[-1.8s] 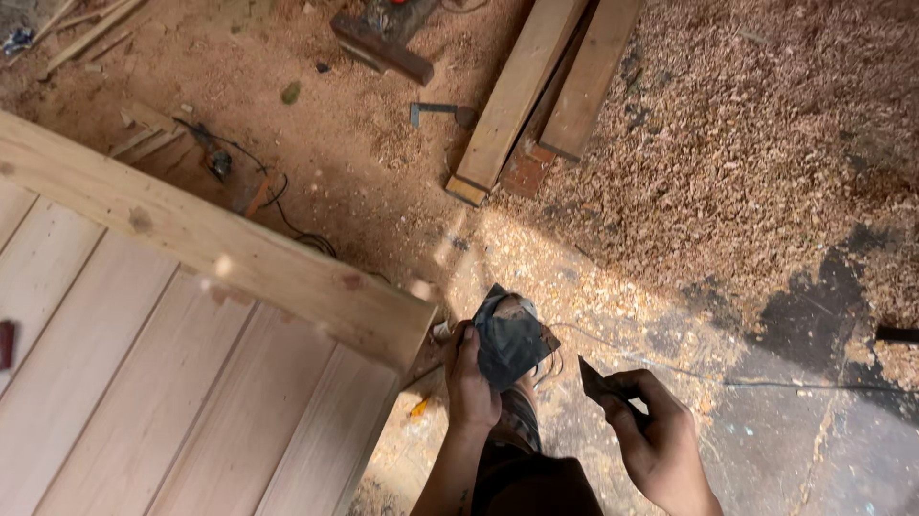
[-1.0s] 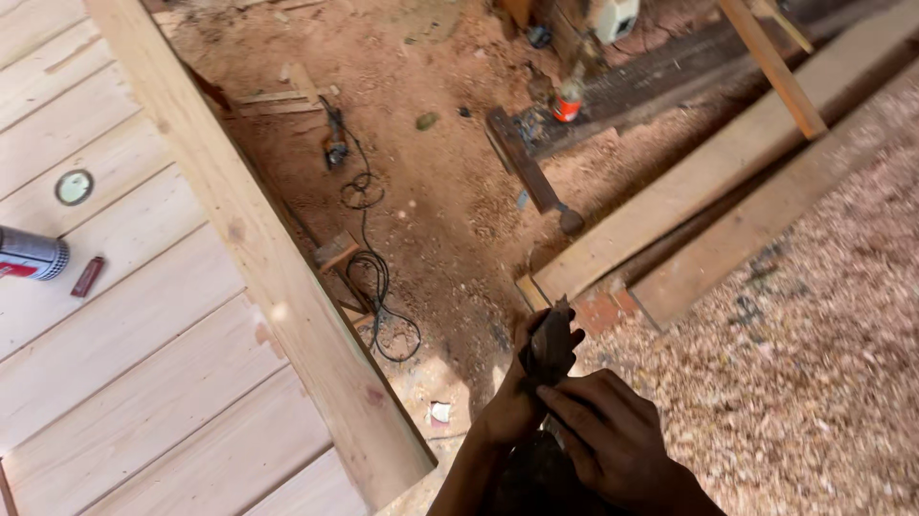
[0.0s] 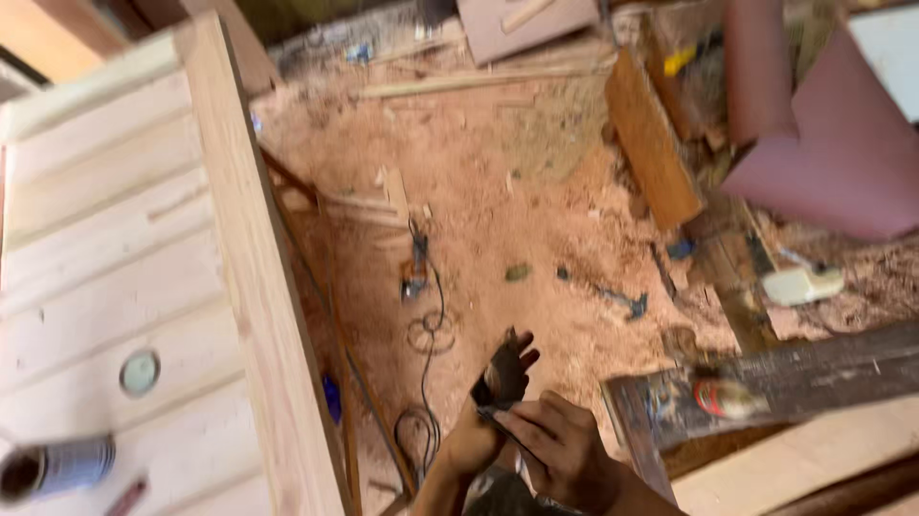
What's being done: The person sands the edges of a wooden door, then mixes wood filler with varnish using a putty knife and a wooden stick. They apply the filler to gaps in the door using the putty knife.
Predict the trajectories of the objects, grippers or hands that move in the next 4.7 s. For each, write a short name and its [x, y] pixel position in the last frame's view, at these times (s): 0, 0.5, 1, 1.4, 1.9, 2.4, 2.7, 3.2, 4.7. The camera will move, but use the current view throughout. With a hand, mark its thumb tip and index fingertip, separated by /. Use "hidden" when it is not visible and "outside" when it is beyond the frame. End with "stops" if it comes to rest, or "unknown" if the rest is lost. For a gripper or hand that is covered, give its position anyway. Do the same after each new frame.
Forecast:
dark metal scraper blade: [501, 376] [494, 215] [494, 41] [479, 42] [485, 52] [485, 19] [483, 20] outside [480, 18]
dark metal scraper blade: [491, 411] hidden hidden hidden hidden outside [573, 33] outside [487, 15]
left hand: [525, 397]/[516, 323] [496, 211]/[488, 152] [516, 62]/[493, 4] [493, 65]/[487, 17] [504, 86]/[516, 58] [504, 46]/[497, 1] [487, 15]/[485, 4] [534, 29]/outside [491, 58]/outside
right hand: [515, 430]/[500, 406] [508, 195]/[507, 173] [504, 35]/[491, 12] [488, 19]/[473, 7] [500, 3]/outside outside [585, 17]/[579, 19] [523, 32]/[517, 8] [515, 38]/outside

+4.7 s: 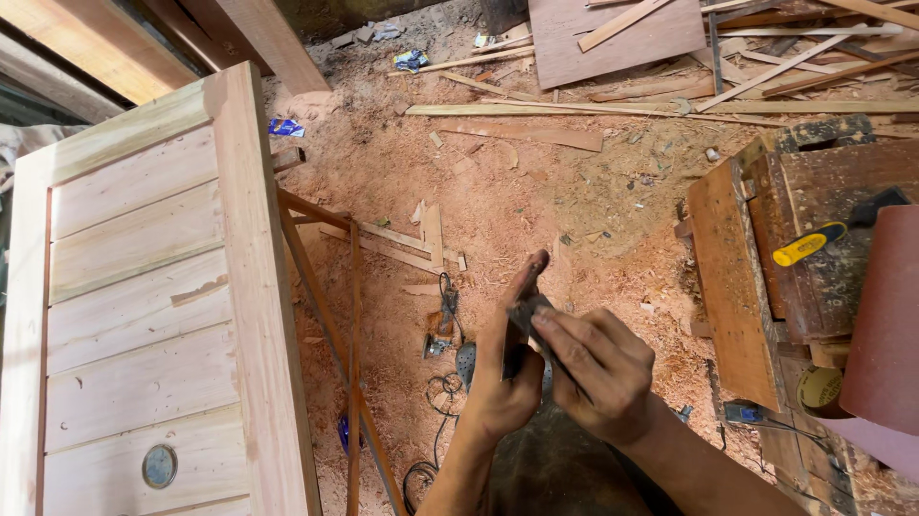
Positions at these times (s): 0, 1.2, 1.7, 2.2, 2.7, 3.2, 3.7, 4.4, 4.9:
dark metal scraper blade: [523, 304] [515, 310] [463, 311] [504, 317] [503, 311] [494, 337] [489, 321] [469, 299] [514, 346]
dark metal scraper blade: [531, 315] [566, 240] [591, 280] [496, 373] [496, 353] [538, 285] [529, 292] [518, 341] [550, 298]
left hand: [530, 351]/[529, 264] [512, 332]/[520, 278] [429, 287]/[493, 277] [532, 365]/[510, 280] [514, 346]/[510, 284] [500, 376]/[488, 282] [504, 364]/[504, 281] [494, 317]/[411, 275] [527, 363]/[535, 308]
right hand: [564, 342]/[546, 309] [566, 252]/[561, 239] [592, 290]/[591, 270] [536, 404]/[505, 379] [526, 371]/[510, 343] [543, 310]/[535, 283] [552, 322]/[533, 301] [534, 395]/[494, 354] [554, 317]/[561, 309]

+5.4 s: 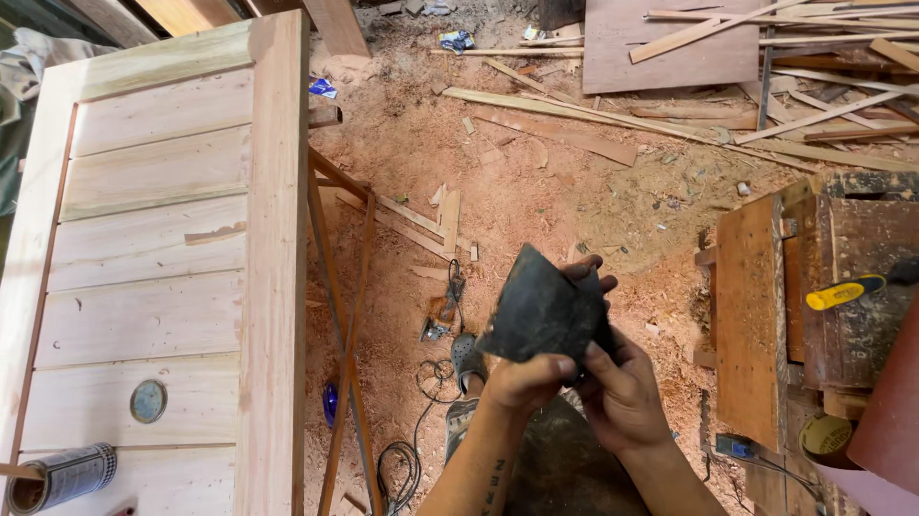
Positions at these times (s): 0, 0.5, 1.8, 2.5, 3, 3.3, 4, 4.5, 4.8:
dark metal scraper blade: [597, 341] [529, 390] [596, 266] [610, 294] [510, 355] [506, 361] [502, 333] [514, 308] [568, 312]
dark metal scraper blade: [540, 310] [545, 320] [559, 336] [475, 298] [491, 294] [492, 305] [476, 340] [493, 364] [477, 381]
left hand: [557, 368]/[571, 268] [566, 367]/[538, 282] [560, 367]/[583, 293] [433, 312]/[505, 254] [376, 319]/[498, 233] [376, 339]/[516, 246] [486, 398]/[508, 292] [494, 417]/[498, 303] [494, 430]/[497, 329]
right hand: [591, 346]/[584, 324] [554, 415]/[554, 404] [597, 281]/[592, 259] [606, 302]/[604, 278] [524, 395]/[495, 360] [514, 403]/[495, 370] [510, 361]/[498, 323] [527, 323]/[518, 297] [566, 312]/[594, 277]

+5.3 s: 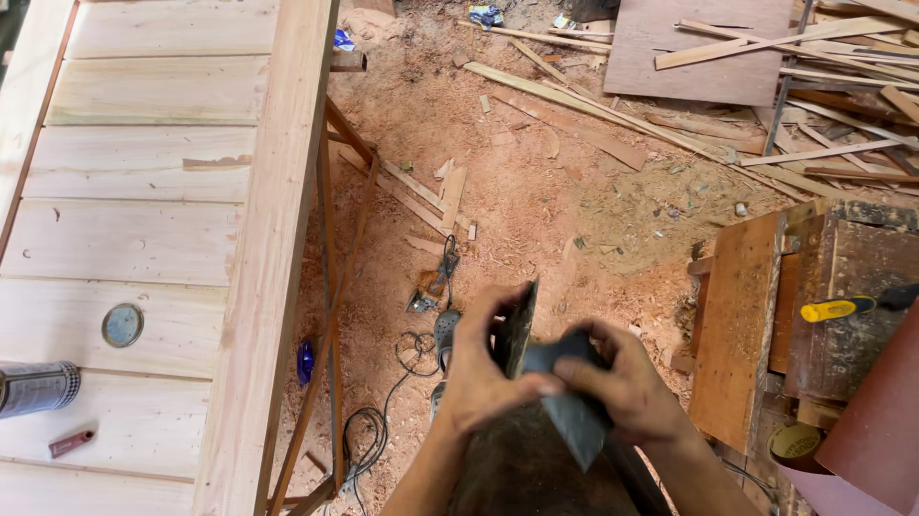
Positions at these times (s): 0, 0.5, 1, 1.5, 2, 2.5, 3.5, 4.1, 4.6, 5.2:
dark metal scraper blade: [574, 394] [610, 410] [585, 393] [291, 336] [251, 342] stops
dark metal scraper blade: [518, 330] [531, 349] [356, 409] [212, 467] [201, 485] outside [74, 462] [56, 453] [75, 436] [21, 506]
open tin can of wood filler: [36, 388] [36, 388] [36, 388] [36, 388] outside [57, 421] [107, 463] stops
flat wooden stick with a splintered end: outside outside outside outside outside [34, 396] [105, 424] [89, 413] [100, 436] [104, 444]
left hand: [562, 386]/[527, 289] [540, 407]/[513, 306] [330, 424]/[369, 371] [197, 474]/[211, 445] [194, 471]/[210, 472] outside [62, 444]/[103, 429] [53, 427]/[95, 422] [81, 418]/[123, 420] [19, 484]/[65, 460]
right hand: [559, 372]/[558, 347] [601, 401]/[603, 345] [560, 360]/[583, 350] [254, 332]/[269, 319] outside [48, 462]/outside [108, 433]/[87, 437] [92, 430]/[80, 427] [115, 442]/[97, 444] [121, 450]/[101, 454]

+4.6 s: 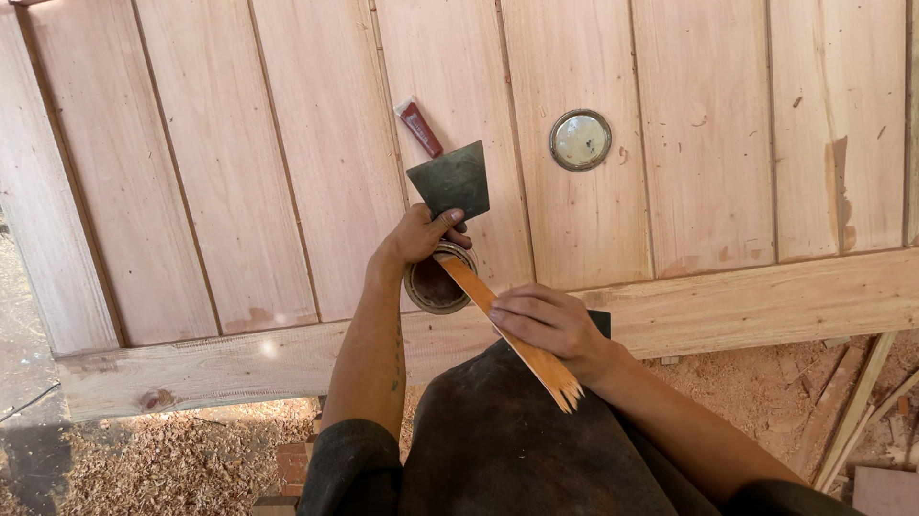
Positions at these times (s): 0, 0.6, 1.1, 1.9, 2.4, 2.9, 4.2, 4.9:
dark metal scraper blade: [451, 182] [372, 185] [367, 216] [436, 187] [410, 222] [375, 234] [457, 186] [409, 216]
flat wooden stick with a splintered end: [513, 333] [504, 340] [502, 326] [506, 321] [525, 322] [544, 324] [505, 338] [537, 322]
left hand: [481, 196]/[479, 225] [401, 182]/[426, 194] [379, 205]/[414, 209] [467, 178]/[479, 196] [440, 199]/[471, 237] [387, 221]/[420, 213] [474, 179]/[480, 207] [419, 217]/[440, 223]
right hand: [503, 338]/[493, 313] [495, 348]/[483, 323] [498, 339]/[482, 317] [516, 332]/[486, 314] [449, 292]/[416, 273] [534, 336]/[510, 311] [518, 345]/[498, 336] [533, 334]/[512, 314]

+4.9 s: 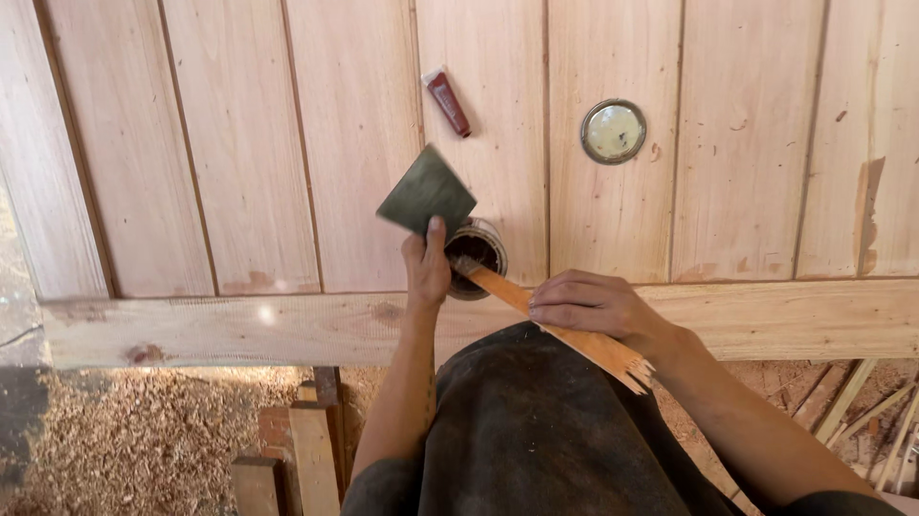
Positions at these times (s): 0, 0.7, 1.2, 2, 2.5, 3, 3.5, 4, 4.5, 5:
dark metal scraper blade: [427, 195] [529, 202] [462, 172] [470, 193] [487, 189] [477, 183] [426, 180] [404, 246] [439, 299] [471, 308]
flat wooden stick with a splintered end: [554, 322] [541, 335] [532, 353] [569, 299] [574, 281] [591, 278] [622, 285] [703, 304] [657, 332] [647, 335]
left hand: [438, 198]/[459, 207] [543, 201]/[540, 230] [475, 166]/[498, 183] [482, 197]/[513, 201] [504, 192]/[529, 200] [493, 181]/[522, 189] [438, 179]/[464, 179] [382, 258]/[385, 241] [376, 273]/[411, 255] [422, 282]/[456, 280]
right hand: [551, 336]/[531, 313] [536, 341]/[515, 324] [538, 354]/[519, 336] [552, 290]/[553, 273] [557, 268]/[554, 256] [584, 257]/[581, 250] [649, 276]/[646, 265] [755, 328]/[761, 318] [719, 389]/[743, 392] [792, 428]/[779, 434]

